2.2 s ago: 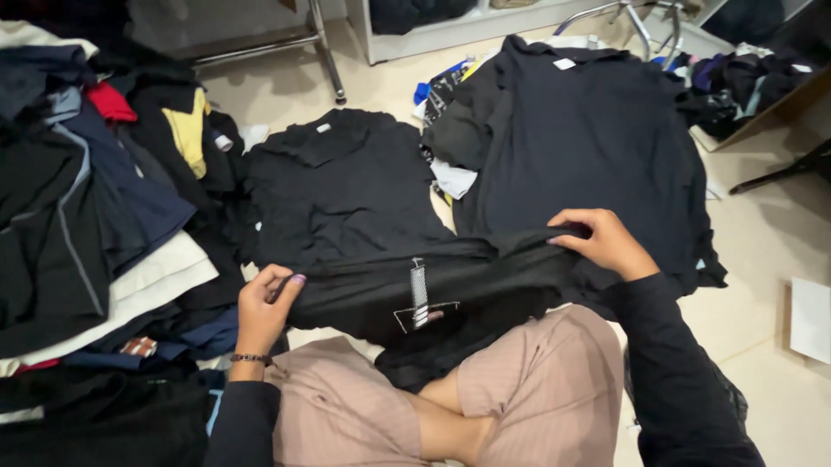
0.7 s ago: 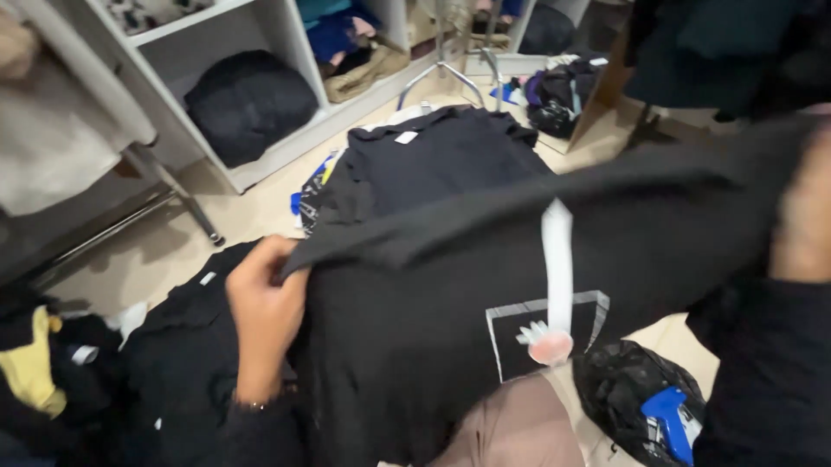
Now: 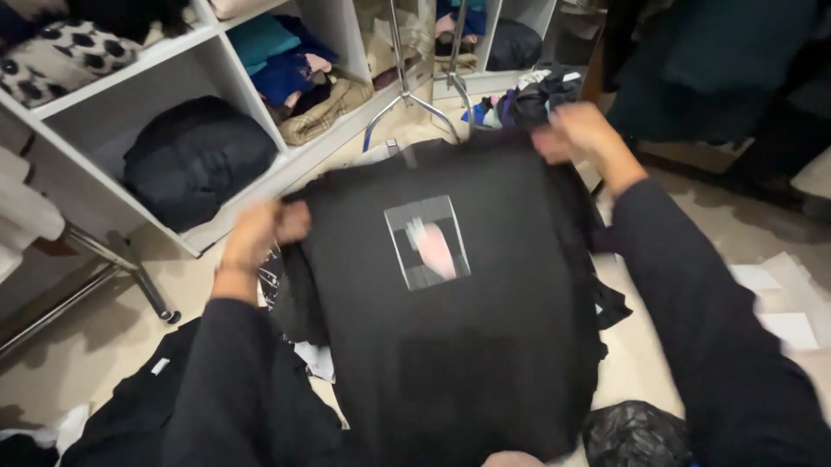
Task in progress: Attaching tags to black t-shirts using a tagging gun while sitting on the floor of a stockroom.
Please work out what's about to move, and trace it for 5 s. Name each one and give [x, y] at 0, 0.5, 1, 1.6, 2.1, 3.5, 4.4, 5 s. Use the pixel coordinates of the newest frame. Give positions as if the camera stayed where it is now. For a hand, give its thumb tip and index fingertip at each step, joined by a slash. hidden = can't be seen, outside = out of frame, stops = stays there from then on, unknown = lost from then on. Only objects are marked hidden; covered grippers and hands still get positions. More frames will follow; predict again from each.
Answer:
black t-shirt with pink fruit print: [448, 311] [412, 232] [424, 245] [438, 240] [449, 289] [445, 297] [404, 278] [404, 278]
plain black t-shirt: [162, 422] [162, 422] [162, 422] [162, 422] [162, 422] [162, 422] [162, 422] outside
left hand: [280, 207]/[282, 208] [382, 304]/[346, 275] [366, 326]/[347, 324] [316, 340]/[313, 326] [364, 421]/[369, 402] [408, 356]/[386, 335] outside outside
right hand: [551, 118]/[545, 120] [470, 263]/[474, 239] [528, 272]/[536, 264] [593, 227]/[592, 221] [584, 299]/[601, 291] [535, 325]/[542, 297] [429, 393]/[424, 389] outside

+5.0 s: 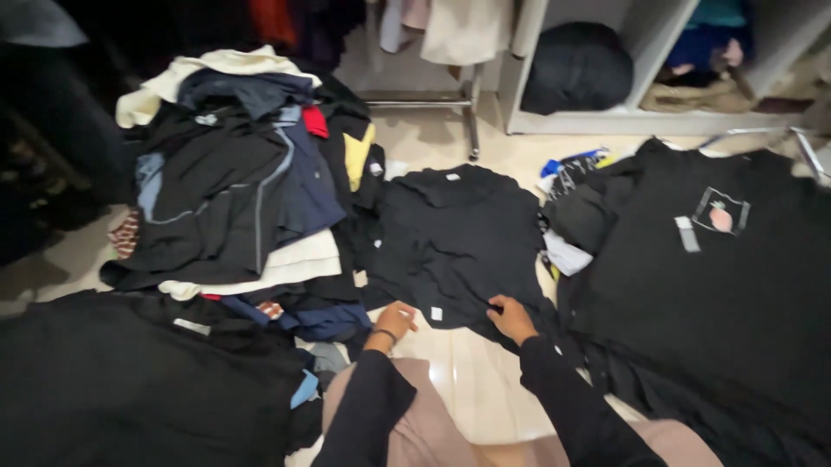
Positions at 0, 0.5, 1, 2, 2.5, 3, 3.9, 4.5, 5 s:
plain black t-shirt: [457, 253] [460, 250] [452, 255] [467, 259] [469, 254] [468, 260] [462, 292] [462, 301] [455, 303]
left hand: [411, 316]/[416, 315] [435, 311]/[437, 313] [433, 310]/[435, 308] [430, 313]/[433, 311] [441, 331]/[433, 285] [449, 331]/[450, 330] [449, 369]/[446, 354] [440, 361]/[436, 345] [464, 366]/[452, 360]
right hand: [490, 314]/[491, 304] [474, 308]/[483, 282] [475, 297]/[477, 287] [450, 315]/[450, 311] [466, 308]/[467, 310] [460, 349]/[457, 338] [464, 329]/[485, 340] [484, 338]/[490, 338] [478, 380]/[485, 355]

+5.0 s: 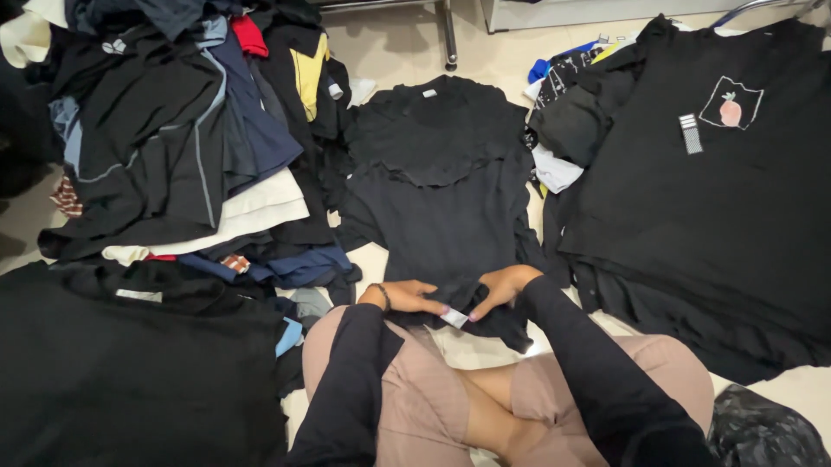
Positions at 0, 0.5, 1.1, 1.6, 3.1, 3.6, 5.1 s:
plain black t-shirt: [441, 240] [442, 222] [445, 207] [449, 218] [481, 370] [481, 378] [578, 385]
left hand: [450, 307]/[440, 298] [410, 186]/[410, 179] [412, 148]/[414, 144] [398, 162]/[402, 164] [466, 338]/[470, 339] [475, 349]/[481, 347] [620, 355]/[626, 363]
right hand: [468, 316]/[478, 288] [476, 192]/[477, 180] [475, 146]/[468, 134] [478, 167]/[481, 148] [495, 333]/[487, 320] [494, 352]/[495, 355] [669, 392]/[660, 384]

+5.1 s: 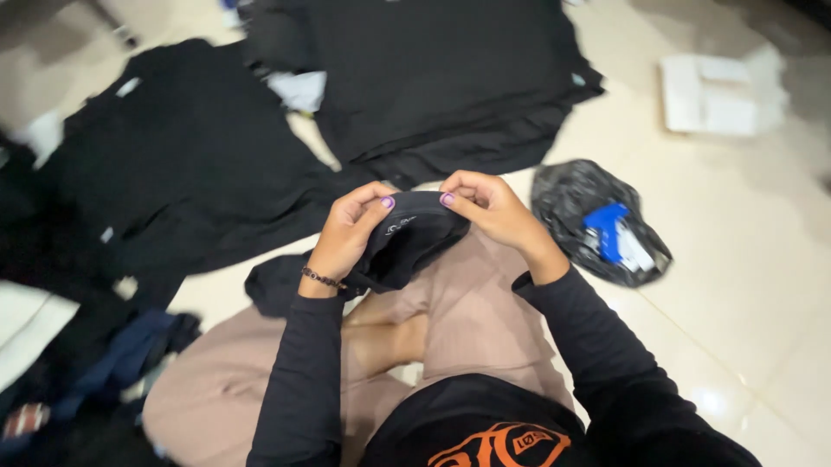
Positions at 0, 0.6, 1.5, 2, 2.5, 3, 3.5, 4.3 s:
plain black t-shirt: [383, 253] [448, 240] [445, 240] [449, 240] [437, 240] [437, 243] [434, 243] [430, 241]
blue tagging gun: [606, 226] [606, 226] [702, 271] [693, 270] [637, 245] [641, 249] [664, 248] [633, 245]
left hand: [387, 201]/[397, 203] [565, 196]/[569, 202] [557, 202]/[559, 216] [566, 194]/[561, 211] [556, 192]/[550, 208] [555, 189]/[550, 206] [553, 190]/[548, 206] [548, 190]/[544, 205]
right hand: [448, 200]/[440, 199] [602, 216]/[600, 205] [696, 274]/[717, 261] [671, 263]/[681, 264] [634, 252]/[652, 243] [641, 254]/[657, 247] [653, 249]/[672, 243] [638, 241]/[650, 238]

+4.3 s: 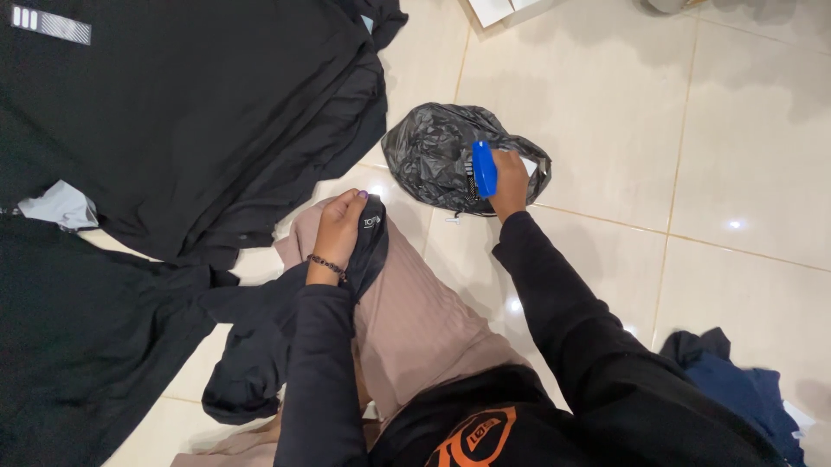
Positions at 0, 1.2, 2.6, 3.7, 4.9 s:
plain black t-shirt: [275, 324] [275, 325] [271, 321] [271, 320] outside
blue tagging gun: [483, 169] [516, 156] [507, 160] [510, 157] outside
black and white striped tag: hidden [472, 185] [406, 216] [476, 169] outside
left hand: [361, 192]/[365, 210] [410, 211]/[401, 178] [396, 210]/[397, 198] [363, 214]/[360, 205] outside/[68, 458]
right hand: [480, 170]/[488, 162] [478, 165]/[490, 164] [499, 168]/[503, 155] [480, 162]/[497, 144] outside/[98, 462]

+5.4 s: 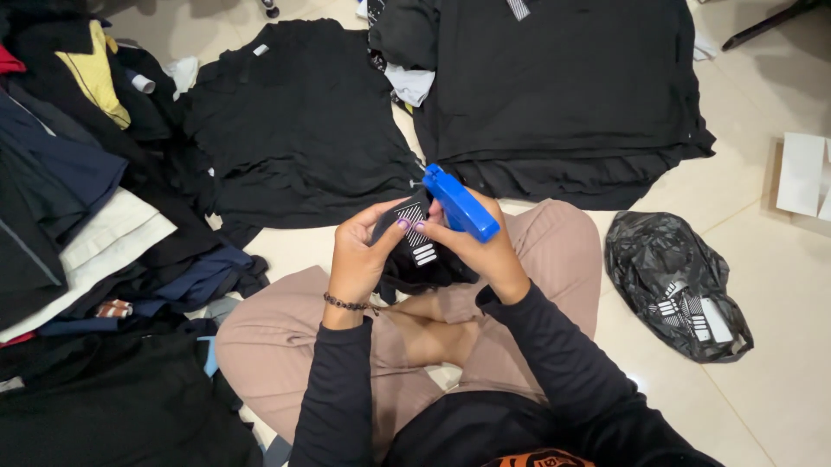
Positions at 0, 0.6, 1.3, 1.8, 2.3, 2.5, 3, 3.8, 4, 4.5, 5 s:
plain black t-shirt: [415, 257] [426, 259] [426, 263] [411, 267] stops
blue tagging gun: [461, 204] [466, 200] [458, 203] [468, 231] [454, 232] [446, 235] [428, 238] [439, 234] [439, 233] [445, 237] [449, 238]
black and white striped tag: [417, 235] [423, 244] [429, 257] [416, 242] [409, 241] [405, 240] [396, 250] [394, 234] [394, 230] [393, 220] [388, 229]
left hand: [404, 222]/[404, 198] [418, 238]/[414, 200] [413, 237]/[413, 226] [400, 224]/[397, 217] [394, 227]/[396, 220] [389, 224]/[392, 220] [381, 225]/[385, 220] [393, 220]/[397, 217] [393, 219]/[398, 218] [380, 215]/[377, 212] [383, 214]/[383, 215]
right hand: [417, 228]/[431, 210] [424, 224]/[429, 208] [426, 230]/[431, 217] [442, 248]/[451, 262] [427, 248]/[438, 255] [419, 248]/[429, 255] [398, 244]/[410, 251] [405, 231]/[422, 252] [406, 231]/[425, 255] [411, 241]/[420, 260] [417, 244]/[425, 261]

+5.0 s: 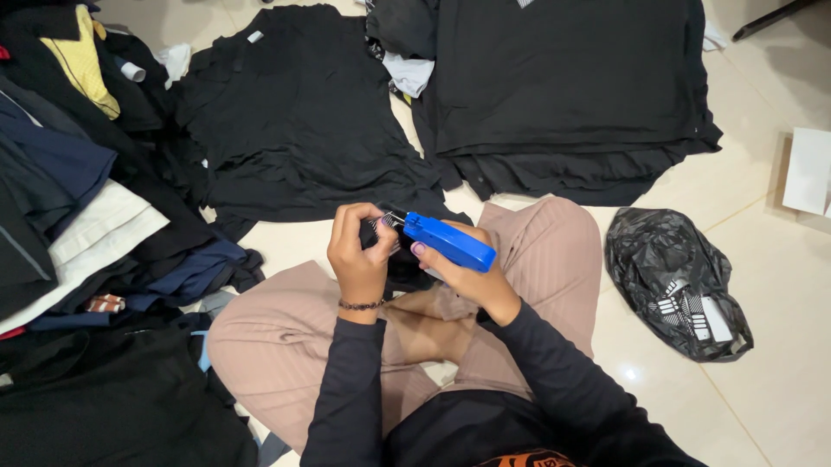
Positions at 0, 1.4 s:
plain black t-shirt: [405, 270] [496, 240]
blue tagging gun: [449, 243] [679, 243]
black and white striped tag: [387, 231] [539, 204]
left hand: [382, 215]/[382, 217] [531, 177]/[533, 160]
right hand: [416, 248]/[424, 266] [637, 214]/[630, 236]

